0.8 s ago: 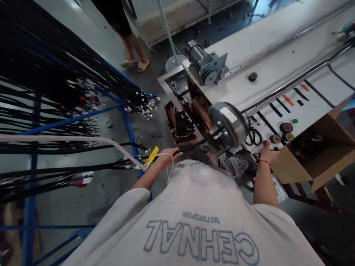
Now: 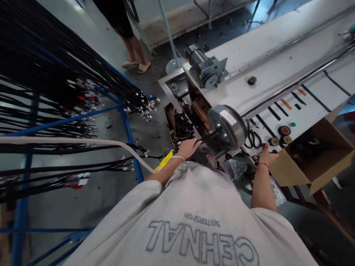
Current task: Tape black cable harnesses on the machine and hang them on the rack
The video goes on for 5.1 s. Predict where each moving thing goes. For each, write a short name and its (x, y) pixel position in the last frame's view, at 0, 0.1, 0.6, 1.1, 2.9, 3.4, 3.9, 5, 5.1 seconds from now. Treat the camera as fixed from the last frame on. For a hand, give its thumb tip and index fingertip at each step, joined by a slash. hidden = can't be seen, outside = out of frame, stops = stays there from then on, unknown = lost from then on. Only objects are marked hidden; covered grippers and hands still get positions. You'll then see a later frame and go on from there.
black cable harness: (262, 102) (262, 102) (263, 100) (263, 102) (271, 109) (268, 111) (258, 100) (204, 140) (203, 140)
black-handled scissors: (252, 135) (252, 135) (252, 135) (252, 135) (252, 135) (249, 138) (221, 164) (255, 140) (255, 140)
left hand: (200, 141)/(197, 146) (204, 140)/(200, 144) (201, 146)/(198, 150) (203, 143)/(200, 147) (208, 136)/(207, 135) (216, 139)/(214, 136) (205, 126)/(207, 122) (184, 149)/(194, 144) (178, 152)/(187, 146)
right hand: (266, 144)/(273, 151) (266, 144)/(273, 151) (266, 144)/(274, 151) (265, 144)/(274, 151) (249, 121)/(234, 131) (245, 139)/(243, 139) (221, 157)/(209, 167) unknown

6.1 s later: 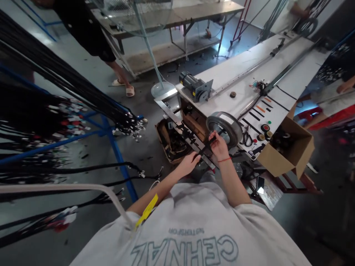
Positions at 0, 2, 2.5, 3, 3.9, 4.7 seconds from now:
black cable harness: (205, 147) (199, 143) hidden hidden hidden hidden
left hand: (200, 156)/(196, 164) (190, 153)/(191, 161) unknown

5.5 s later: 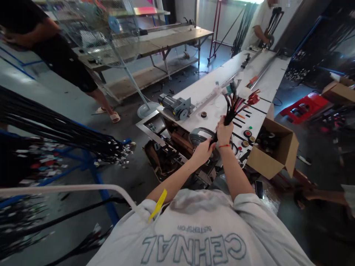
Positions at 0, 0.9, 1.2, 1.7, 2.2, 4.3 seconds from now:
black cable harness with colored connectors: (217, 133) (194, 153) (192, 148) (191, 152) (193, 156) (204, 135)
left hand: (215, 143)/(214, 146) (186, 154)/(184, 162) (189, 149)/(190, 150) (189, 153)/(191, 154) (192, 159)/(194, 158) (201, 151)/(199, 148)
right hand: (220, 114)/(221, 118) (199, 141)/(197, 142) (198, 155)/(200, 156) (199, 156)/(200, 151) (194, 150)/(192, 145) (237, 119)/(236, 116)

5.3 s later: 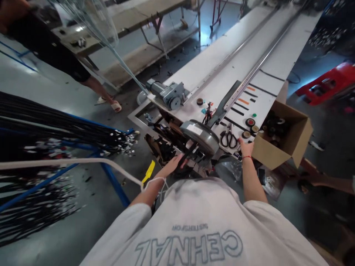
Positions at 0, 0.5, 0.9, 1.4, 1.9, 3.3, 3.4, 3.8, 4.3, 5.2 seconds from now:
black cable harness with colored connectors: (190, 152) (187, 159) (187, 159) (185, 162) (188, 161) (185, 161) (183, 161) (186, 155) (181, 162) (184, 160)
left hand: (183, 153)/(184, 165) (184, 158)/(177, 167) (185, 160)/(180, 168) (179, 169)/(177, 177) (183, 157)/(183, 166) (178, 171)/(177, 170) (180, 168)/(178, 167) (185, 162)/(183, 162) (173, 179)/(171, 179) (179, 168)/(174, 167)

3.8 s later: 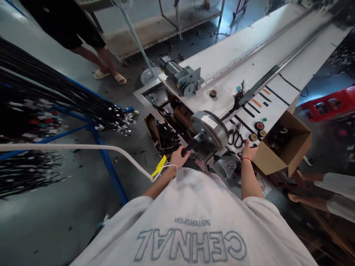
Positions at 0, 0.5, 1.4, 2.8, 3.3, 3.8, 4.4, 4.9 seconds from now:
black cable harness with colored connectors: (190, 146) (184, 152) (188, 150) (226, 121) (239, 110) (237, 110) (231, 113) (227, 113)
black-handled scissors: (236, 136) (236, 136) (236, 136) (236, 136) (236, 136) (233, 144) (228, 160) (211, 167)
left hand: (189, 153)/(186, 152) (173, 166)/(170, 167) (182, 158)/(177, 155) (183, 158)/(180, 154) (188, 145)/(191, 142) (193, 135)/(194, 141) (194, 131)/(191, 133) (188, 130)/(186, 128)
right hand: (247, 140)/(255, 146) (246, 140)/(254, 145) (246, 141)/(254, 146) (246, 141)/(254, 146) (228, 115)/(226, 117) (217, 113)/(211, 121) (222, 161)/(219, 161) (212, 151)/(207, 166)

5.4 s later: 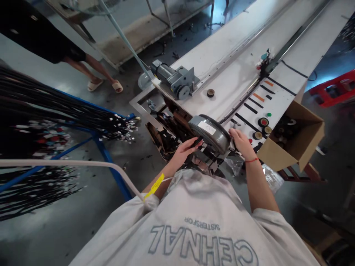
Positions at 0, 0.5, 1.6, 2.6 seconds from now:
black cable harness with colored connectors: (229, 115) (237, 113) hidden (229, 112)
left hand: (195, 145)/(198, 138) (202, 149)/(199, 149) unknown
right hand: (229, 129)/(226, 134) (244, 127)/(241, 128) (260, 120)/(265, 116) (201, 145)/(199, 147)

